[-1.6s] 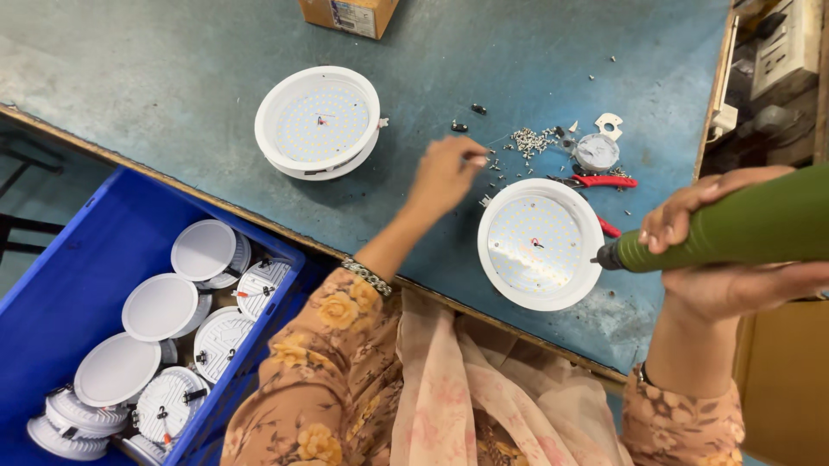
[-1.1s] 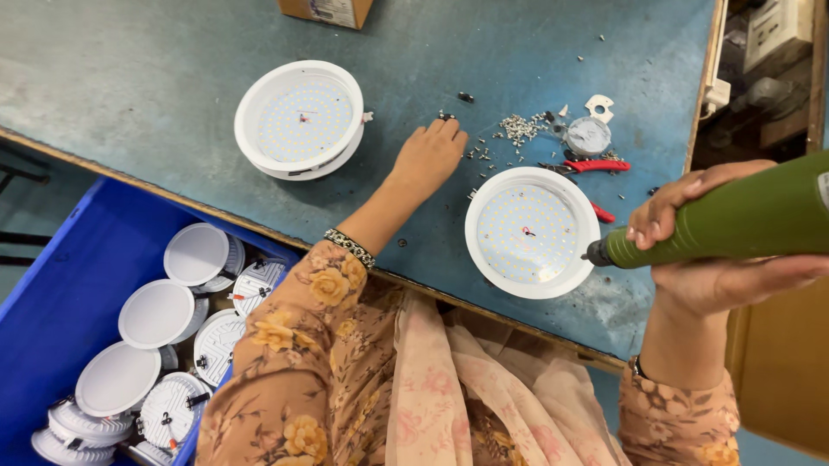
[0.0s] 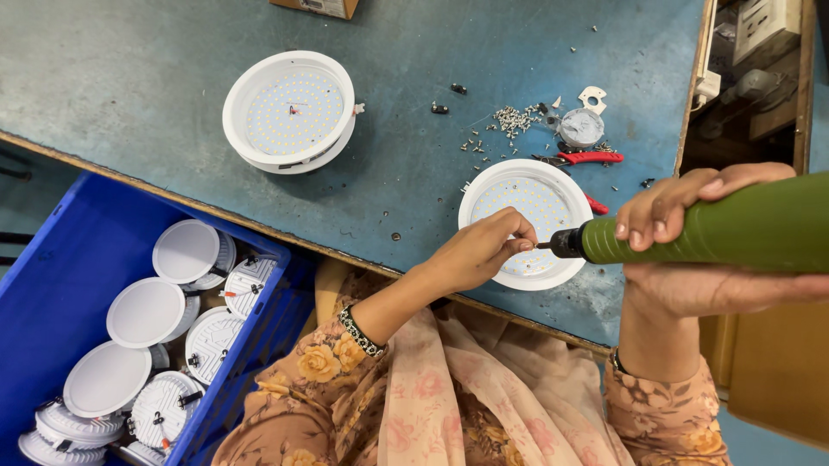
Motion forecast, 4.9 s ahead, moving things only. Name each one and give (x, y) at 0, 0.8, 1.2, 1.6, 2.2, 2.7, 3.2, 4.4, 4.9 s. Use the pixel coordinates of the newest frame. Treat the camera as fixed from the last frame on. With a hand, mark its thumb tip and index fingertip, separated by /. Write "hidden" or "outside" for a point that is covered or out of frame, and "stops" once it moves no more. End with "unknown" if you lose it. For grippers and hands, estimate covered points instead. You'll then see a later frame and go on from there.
green electric screwdriver: (712, 228) (684, 274) (673, 276) (665, 290) (634, 267) (657, 278) (635, 144) (647, 159) (700, 223)
small metal screw: (534, 246) (528, 268) hidden hidden hidden hidden hidden hidden hidden
left hand: (527, 245)/(522, 240) (518, 261)/(524, 264) (522, 281)/(524, 258) (499, 269)/(514, 261) (500, 271)/(501, 267) (503, 287)/(514, 244) (489, 189)/(488, 173) stops
right hand: outside/(708, 217) (769, 341)/(646, 257) (766, 349)/(642, 255) (740, 326)/(652, 268) (654, 270)/(631, 252) (759, 327)/(659, 255) (732, 176)/(626, 125) (733, 198)/(638, 146) (805, 283)/(702, 208)

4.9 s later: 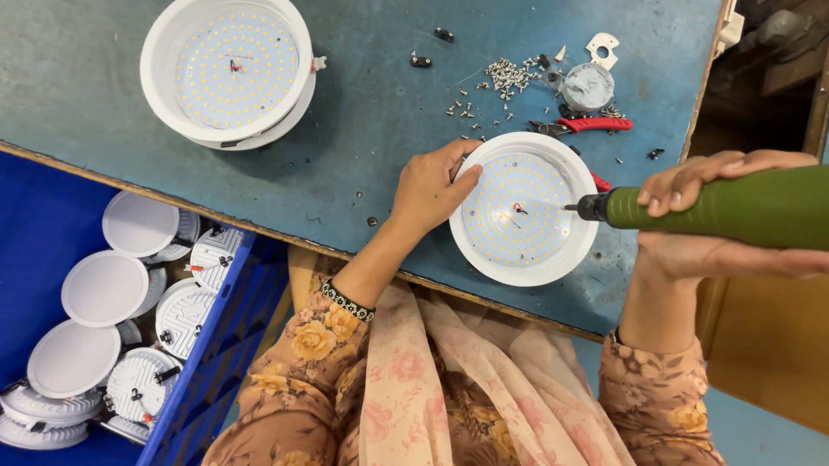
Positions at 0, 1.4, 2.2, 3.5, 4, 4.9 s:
green electric screwdriver: (719, 208) (658, 200) (623, 190) outside (757, 198) (821, 40)
round white LED light housing: (523, 208) (511, 223) (491, 215) outside outside hidden
round white LED light housing: (227, 65) (227, 65) (227, 65) (227, 65) (227, 65) (455, 202)
left hand: (479, 168)/(480, 147) (485, 164)/(488, 143) (483, 161)/(487, 145) outside outside (405, 152)/(398, 127)
right hand: outside/(722, 189) (724, 289)/(604, 186) (706, 273)/(575, 182) outside/(823, 240) (741, 228)/(758, 191) (721, 116)/(766, 45)

